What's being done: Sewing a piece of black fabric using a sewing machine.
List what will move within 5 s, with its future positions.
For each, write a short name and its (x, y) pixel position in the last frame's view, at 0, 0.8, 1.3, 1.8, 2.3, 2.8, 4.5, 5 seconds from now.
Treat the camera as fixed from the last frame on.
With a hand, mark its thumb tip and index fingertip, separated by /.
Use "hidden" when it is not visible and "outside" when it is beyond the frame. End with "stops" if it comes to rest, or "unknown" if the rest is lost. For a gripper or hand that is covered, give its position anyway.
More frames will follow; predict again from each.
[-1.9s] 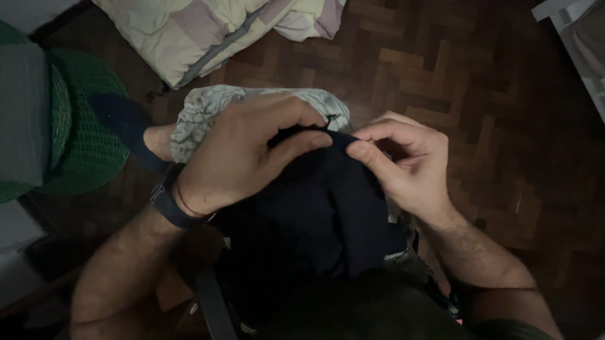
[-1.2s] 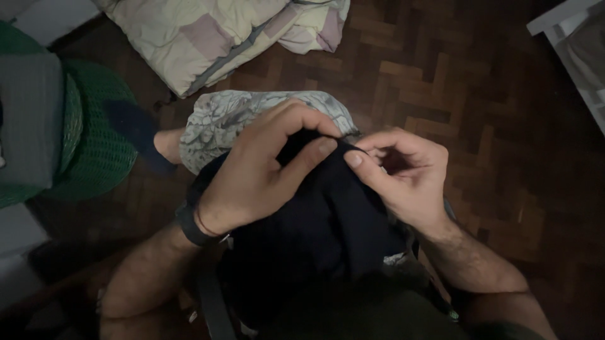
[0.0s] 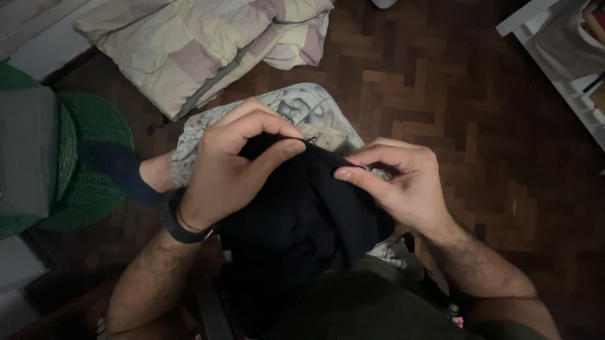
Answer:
black fabric: (298, 217) (295, 236) (325, 242) (341, 271) outside outside hidden hidden
left hand: (300, 148)/(298, 137) (283, 167)/(286, 125) (285, 176)/(264, 161) (293, 262)/(255, 238) outside outside unknown
right hand: (344, 176)/(346, 164) (364, 165)/(361, 164) (365, 153)/(365, 149) (335, 143)/(330, 139) (287, 219)/(283, 217) (263, 300)/(258, 299) unknown

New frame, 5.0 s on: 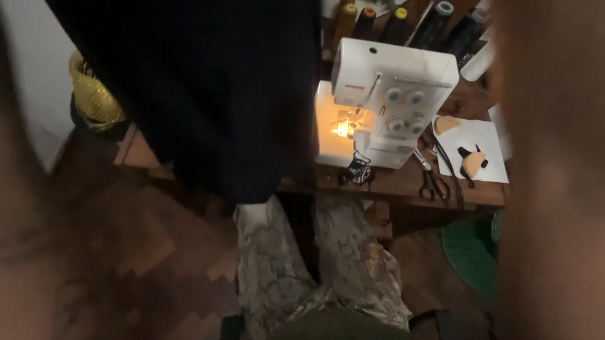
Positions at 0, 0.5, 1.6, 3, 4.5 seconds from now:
black fabric: (207, 123) (235, 135) (252, 180) (254, 177) (260, 191)

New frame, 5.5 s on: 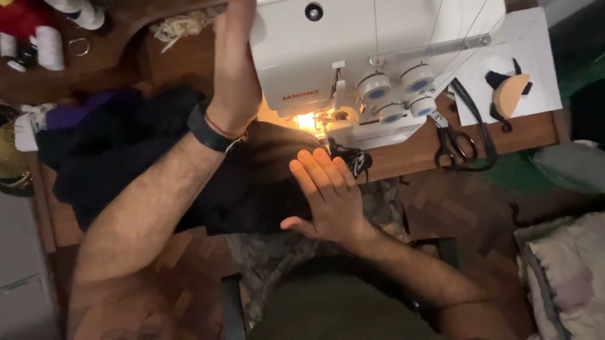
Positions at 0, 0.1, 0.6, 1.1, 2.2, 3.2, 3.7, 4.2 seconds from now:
black fabric: (194, 170) (196, 170) (160, 118) (173, 141) (142, 173) (146, 192) (135, 179) (148, 191)
left hand: (246, 3)/(281, 32) (243, 7)/(273, 20) (268, 145)/(256, 118) (299, 175)/(288, 139) (266, 174)/(274, 144) (258, 183)/(266, 153) (261, 180)/(265, 156) (279, 170)/(265, 152)
right hand: (280, 222)/(297, 163) (281, 221)/(296, 163) (279, 215)/(291, 160) (286, 216)/(294, 169) (293, 226)/(300, 180) (312, 240)/(310, 196) (358, 174)/(366, 154) (320, 182)/(330, 156)

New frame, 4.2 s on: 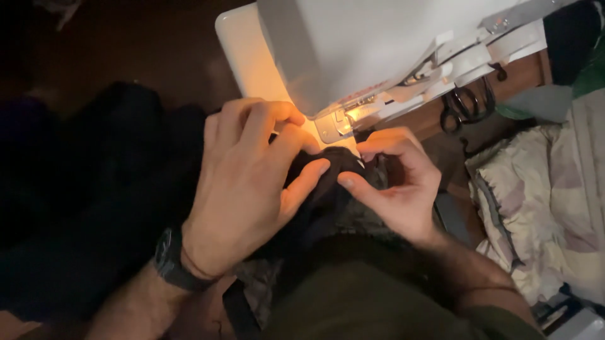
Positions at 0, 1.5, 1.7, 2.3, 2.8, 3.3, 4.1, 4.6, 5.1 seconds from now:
black fabric: (123, 194) (115, 187) (116, 186) (132, 177) (152, 171) (156, 162) (167, 141) (168, 127) (221, 147)
left hand: (319, 170)/(307, 147) (347, 204)/(334, 167) (354, 195)/(334, 166) (347, 167)/(331, 128) (347, 167)/(333, 137) (347, 153)/(331, 128) (348, 127)/(334, 110) (337, 87)/(319, 74) outside
right hand: (347, 179)/(363, 150) (382, 177)/(377, 177) (386, 176)/(378, 172) (375, 170)/(377, 166) (350, 171)/(356, 160) (355, 158)/(356, 154) (330, 192)/(350, 143) (326, 188)/(359, 132) (323, 190)/(362, 133)

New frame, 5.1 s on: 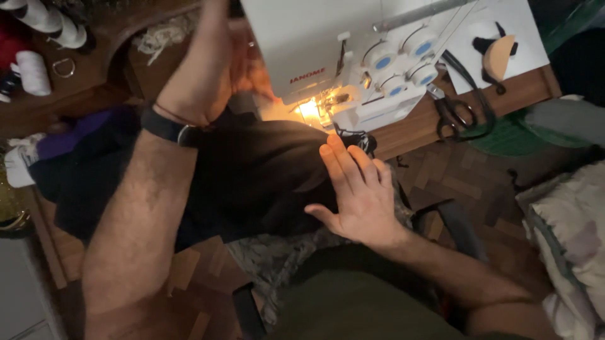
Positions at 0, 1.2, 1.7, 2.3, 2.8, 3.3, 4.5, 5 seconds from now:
black fabric: (208, 179) (185, 170) (180, 167) (177, 165) (179, 168) (213, 173) (204, 207) (201, 203)
left hand: outside/(299, 34) (323, 192)/(327, 134) (308, 199)/(322, 128) (313, 183)/(323, 128) (318, 186)/(324, 128) (206, 34)/(287, 9) (318, 169)/(335, 151) (321, 170)/(340, 150)
right hand: (305, 204)/(327, 148) (303, 204)/(330, 146) (297, 197)/(336, 139) (308, 212)/(329, 157) (302, 217)/(332, 152) (300, 213)/(332, 151) (373, 181)/(373, 163) (350, 182)/(354, 185)

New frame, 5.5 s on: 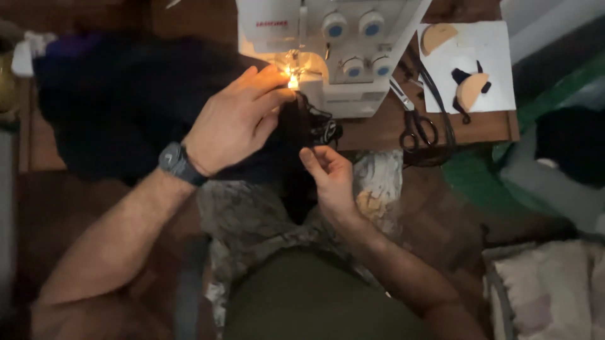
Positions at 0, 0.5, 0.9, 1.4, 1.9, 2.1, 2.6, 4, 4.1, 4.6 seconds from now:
black fabric: (161, 113) (166, 126) (166, 116) (168, 101) (167, 98) (167, 98) (161, 93) (167, 85) stops
left hand: (273, 114)/(291, 95) (281, 120)/(301, 105) (280, 116)/(301, 100) (281, 110)/(300, 90) (281, 109)/(303, 86) (282, 109)/(304, 85) (277, 129)/(305, 87) (272, 147)/(283, 97) (271, 146)/(284, 98) (276, 140)/(285, 96)
right hand: (307, 153)/(306, 161) (308, 156)/(309, 162) (304, 154)/(310, 167) (311, 151)/(311, 161) (313, 151)/(313, 162) (311, 152)/(314, 165) (310, 153)/(312, 165) (277, 164)/(307, 116) (276, 165)/(308, 116) (281, 161)/(312, 116)

